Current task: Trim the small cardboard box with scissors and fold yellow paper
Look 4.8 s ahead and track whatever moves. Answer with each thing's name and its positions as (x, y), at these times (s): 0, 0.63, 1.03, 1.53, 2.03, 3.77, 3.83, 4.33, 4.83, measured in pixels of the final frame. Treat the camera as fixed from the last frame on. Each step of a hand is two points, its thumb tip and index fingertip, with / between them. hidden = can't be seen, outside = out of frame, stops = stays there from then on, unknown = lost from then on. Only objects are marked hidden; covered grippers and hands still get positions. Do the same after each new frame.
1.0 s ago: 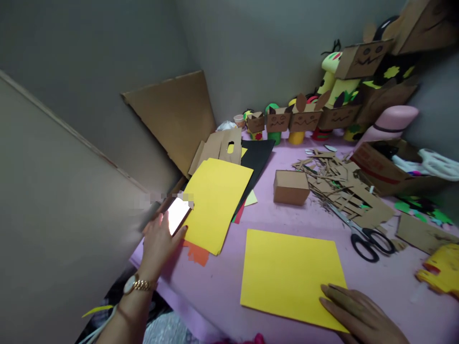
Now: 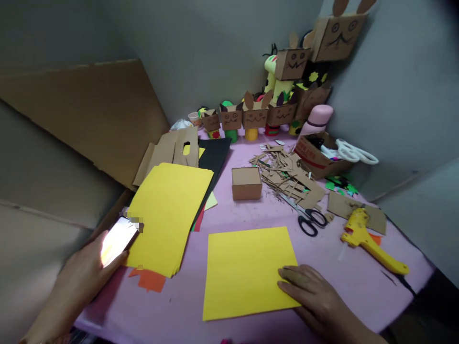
yellow paper sheet: (250, 271) (250, 271) (250, 271) (253, 268) (254, 270) (283, 301) (281, 302) (263, 286) (258, 261)
black smartphone: (115, 247) (114, 245) (111, 248) (106, 252) stops
left hand: (124, 246)/(116, 232) (123, 246)/(106, 225) unknown
right hand: (293, 299)/(278, 286) (295, 298)/(278, 286) (296, 296)/(278, 285) (286, 319)/(272, 279) (318, 298)/(280, 278) (346, 316)/(315, 292) (337, 312)/(310, 290) (317, 292)/(289, 283) (302, 270)/(293, 269)

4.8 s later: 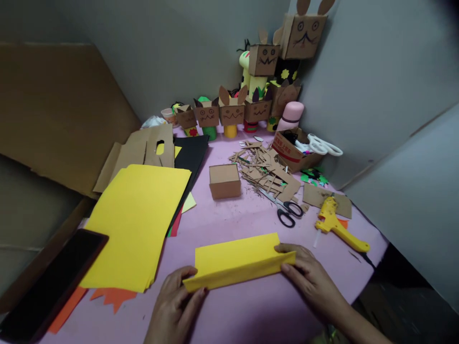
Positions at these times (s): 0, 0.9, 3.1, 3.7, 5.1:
left hand: (202, 288)/(206, 284) (202, 285)/(196, 286) (203, 281)/(195, 283) (204, 278)/(199, 287) unknown
right hand: (282, 264)/(274, 264) (280, 261)/(281, 261) (279, 255)/(282, 262) (277, 259)/(287, 270) (279, 253)/(284, 264)

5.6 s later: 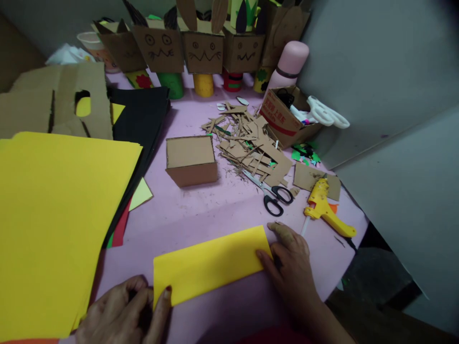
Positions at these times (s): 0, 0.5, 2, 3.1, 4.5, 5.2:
right hand: (261, 249)/(267, 260) (262, 250)/(267, 260) (260, 252)/(269, 262) (261, 251)/(268, 260) (231, 279)/(242, 229) (226, 314)/(227, 252)

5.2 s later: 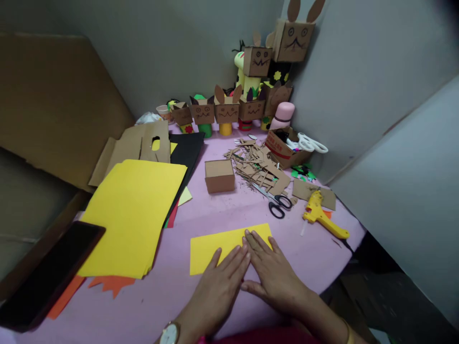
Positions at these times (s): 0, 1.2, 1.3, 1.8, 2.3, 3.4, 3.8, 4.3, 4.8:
yellow paper sheet: (229, 247) (232, 249) (231, 250) (227, 249) (228, 248) (233, 248) (232, 245) (230, 249) (236, 226)
left hand: (234, 273)/(250, 253) (219, 272)/(213, 241) (216, 272)/(210, 240) (216, 269)/(211, 240) (211, 270)/(200, 239) (221, 301)/(223, 267) (220, 261)/(223, 237) (213, 269)/(207, 241) (153, 231)/(163, 224)
right hand: (240, 285)/(242, 243) (248, 277)/(243, 243) (244, 278)/(240, 242) (231, 269)/(237, 231) (253, 261)/(259, 227) (254, 307)/(247, 260) (229, 270)/(228, 236) (252, 263)/(255, 227) (252, 243)/(248, 255)

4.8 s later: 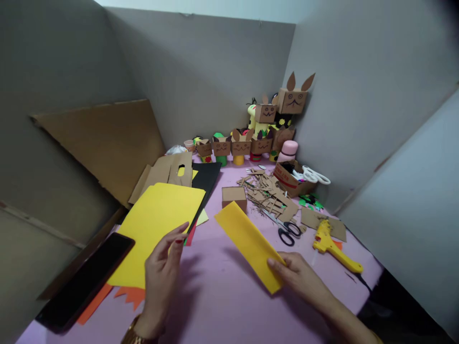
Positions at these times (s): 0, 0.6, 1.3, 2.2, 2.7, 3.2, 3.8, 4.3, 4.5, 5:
yellow paper sheet: (250, 246) (247, 266) (252, 252) (255, 262) (249, 249) (249, 253) (243, 254) stops
left hand: (186, 239)/(192, 236) (240, 232)/(245, 236) (236, 249)/(249, 236) (260, 298)/(273, 285) (254, 262)/(263, 268) unknown
right hand: (265, 262)/(261, 277) (244, 245)/(235, 255) (254, 225)/(244, 229) (251, 232)/(246, 228) (250, 237)/(245, 232) (251, 235)/(249, 233) (251, 236)/(247, 236) (250, 236)/(246, 234) (251, 233)/(248, 233) (250, 233)/(248, 228)

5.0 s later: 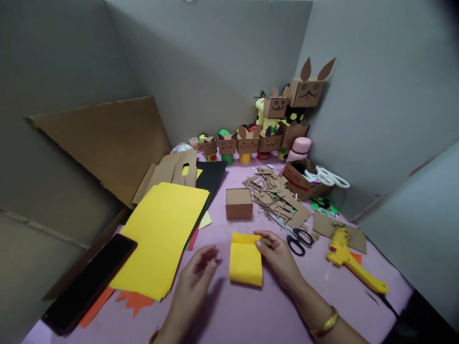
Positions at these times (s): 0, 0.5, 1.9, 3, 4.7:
yellow paper sheet: (246, 260) (249, 260) (240, 257) (226, 260) (246, 268)
left hand: (216, 257)/(214, 249) (246, 251)/(240, 248) (239, 255)/(243, 252) (243, 287)/(254, 277) unknown
right hand: (256, 241)/(254, 234) (258, 242)/(257, 240) (252, 259)/(251, 269) (246, 278)/(237, 277) (256, 248)/(253, 244)

